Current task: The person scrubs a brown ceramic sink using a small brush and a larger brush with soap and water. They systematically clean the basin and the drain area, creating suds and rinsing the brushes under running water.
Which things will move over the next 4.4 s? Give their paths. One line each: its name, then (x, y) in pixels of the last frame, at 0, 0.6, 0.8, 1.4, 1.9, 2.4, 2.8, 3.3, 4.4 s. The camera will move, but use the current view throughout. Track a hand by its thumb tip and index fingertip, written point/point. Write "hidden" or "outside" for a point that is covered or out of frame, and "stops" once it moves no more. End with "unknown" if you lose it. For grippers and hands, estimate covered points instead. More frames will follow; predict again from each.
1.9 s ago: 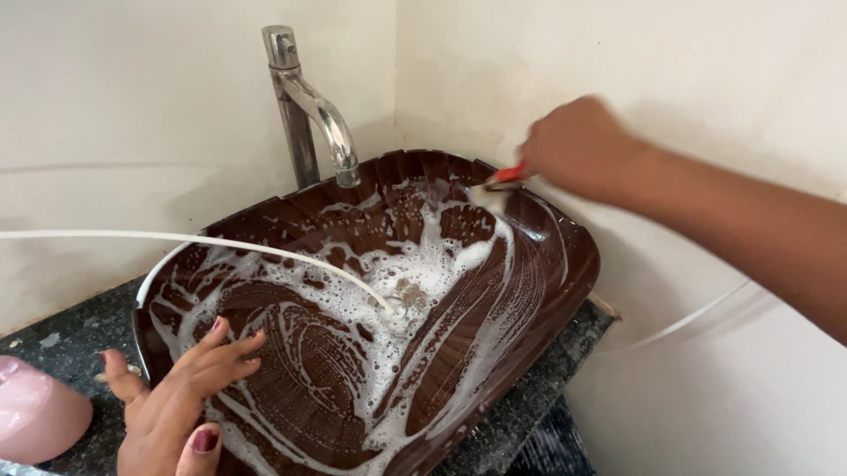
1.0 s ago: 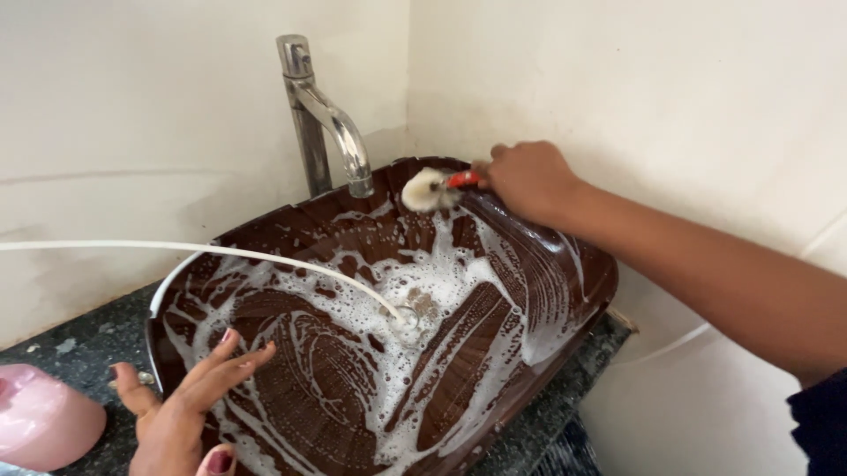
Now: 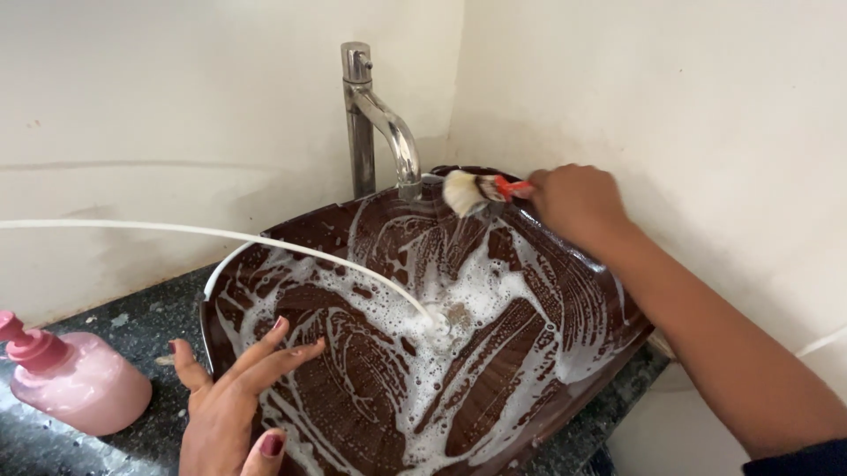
red-handled paintbrush: (492, 189) (459, 205) (399, 230) (489, 204) (535, 248) (470, 250) (382, 233) (394, 316) (511, 324)
left hand: (278, 417)/(292, 347) (268, 412)/(285, 350) (270, 412)/(280, 354) (270, 409)/(276, 329) (252, 415)/(297, 384) (247, 423)/(302, 405) (262, 430)/(306, 405) (255, 428)/(303, 415) (246, 416)/(295, 421)
right hand: (527, 194)/(531, 193) (497, 211)/(510, 212) (454, 235)/(456, 228) (504, 208)/(543, 222) (566, 243)/(577, 240) (505, 245)/(497, 242) (430, 229)/(422, 230) (446, 282)/(435, 286) (565, 273)/(547, 286)

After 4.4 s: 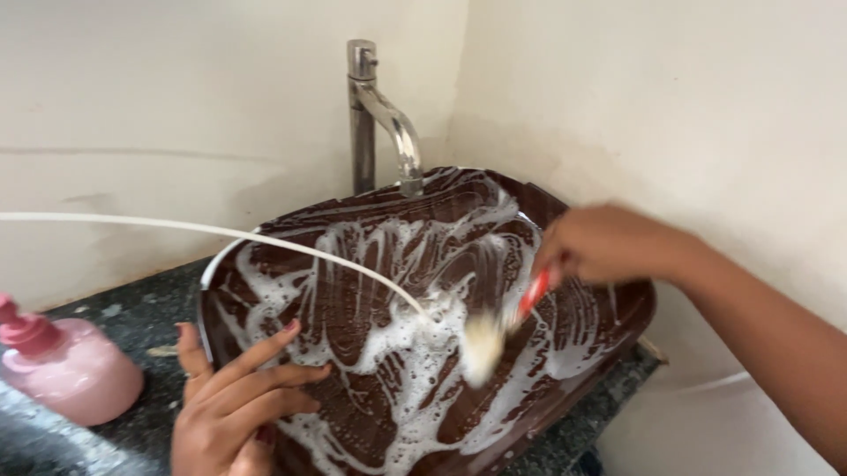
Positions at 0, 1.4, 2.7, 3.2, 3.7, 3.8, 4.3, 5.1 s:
red-handled paintbrush: (511, 317) (449, 335) (404, 308) (499, 335) (355, 341) (410, 356) (411, 346) (479, 344)
left hand: (256, 407)/(303, 413) (267, 423)/(310, 404) (264, 433)/(309, 397) (263, 432)/(315, 387) (265, 442)/(289, 329) (265, 443)/(287, 333) (261, 438)/(292, 335) (261, 435)/(298, 339)
right hand: (564, 268)/(547, 280) (514, 326)/(504, 325) (447, 303)/(466, 316) (533, 317)/(530, 319) (405, 341)/(404, 334) (463, 333)/(442, 329) (438, 330)/(432, 314) (514, 327)/(511, 324)

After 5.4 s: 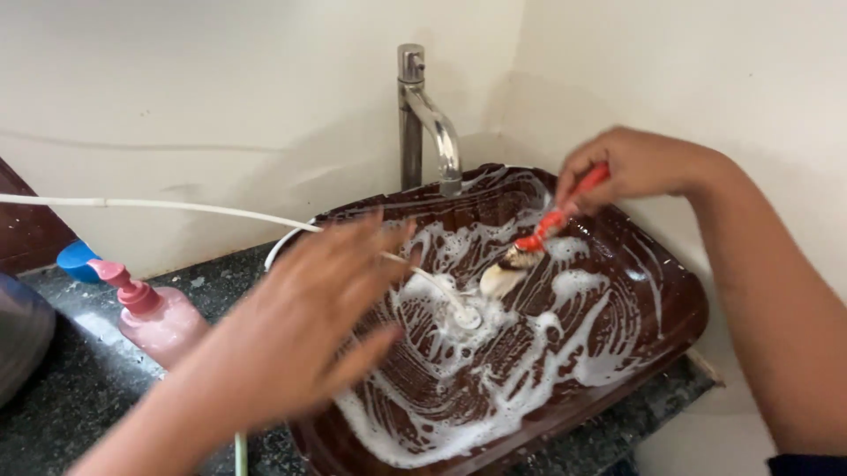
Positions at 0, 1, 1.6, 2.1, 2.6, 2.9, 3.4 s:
red-handled paintbrush: (532, 243) (507, 181) (504, 191) (483, 192) (458, 215) (485, 204) (506, 304)
chrome faucet knob: (412, 63) (410, 79) (406, 79) (404, 86) (399, 81) stops
left hand: (400, 331)/(404, 255) (417, 75)/(424, 63) (449, 73)/(409, 77) (408, 87)/(420, 94) (406, 160)/(416, 100) (434, 420)/(435, 377) (385, 460)/(381, 438)
right hand: (566, 211)/(554, 208) (480, 97)/(497, 124) (474, 110)/(489, 134) (473, 109)/(481, 132) (466, 168)/(468, 171) (495, 160)/(495, 165) (527, 234)/(529, 236)

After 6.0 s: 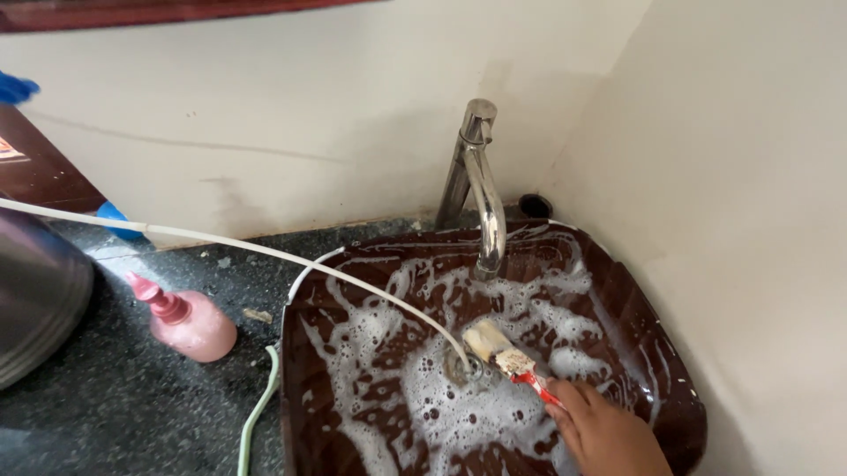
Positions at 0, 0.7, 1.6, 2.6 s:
red-handled paintbrush: (519, 369) (529, 382) (546, 412) (495, 366)
left hand: outside outside (361, 418)/(345, 352) (325, 382)/(289, 322)
right hand: (554, 411)/(557, 392) (568, 433)/(567, 404) (591, 467)/(584, 443) (544, 404)/(529, 386)

